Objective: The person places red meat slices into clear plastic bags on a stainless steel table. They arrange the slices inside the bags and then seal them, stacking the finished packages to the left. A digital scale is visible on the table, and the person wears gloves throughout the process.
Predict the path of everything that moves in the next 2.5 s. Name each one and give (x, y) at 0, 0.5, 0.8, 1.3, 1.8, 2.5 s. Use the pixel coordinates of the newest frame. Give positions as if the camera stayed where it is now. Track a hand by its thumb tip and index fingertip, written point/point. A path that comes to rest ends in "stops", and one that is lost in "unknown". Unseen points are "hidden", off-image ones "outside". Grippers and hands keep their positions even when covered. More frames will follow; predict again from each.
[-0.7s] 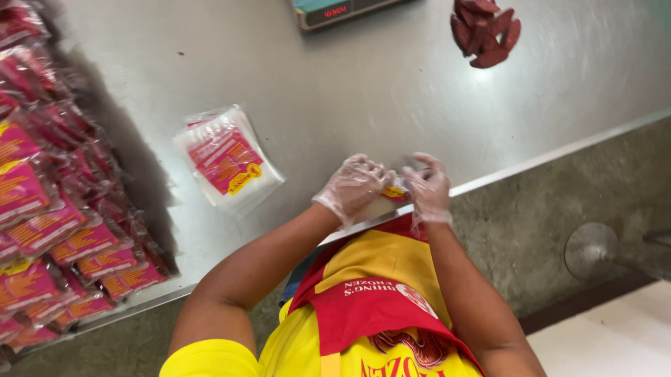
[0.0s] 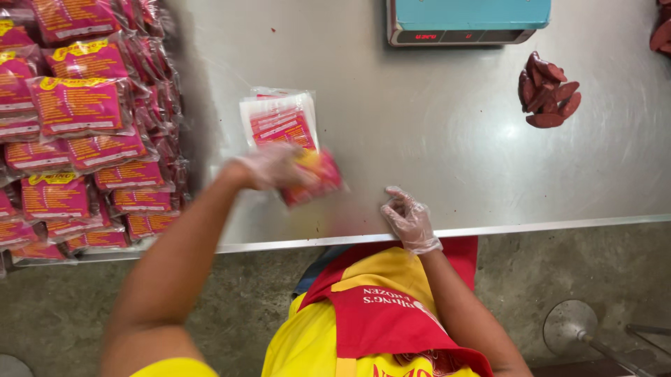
small bunch of red meat slices: (548, 92) (548, 92) (548, 92) (548, 92) (547, 80) (424, 180)
right hand: (384, 210)/(387, 192) (384, 206)/(381, 197) (389, 204)/(387, 195) (541, 114)/(573, 111) (551, 78)/(563, 72) (424, 178)/(434, 162)

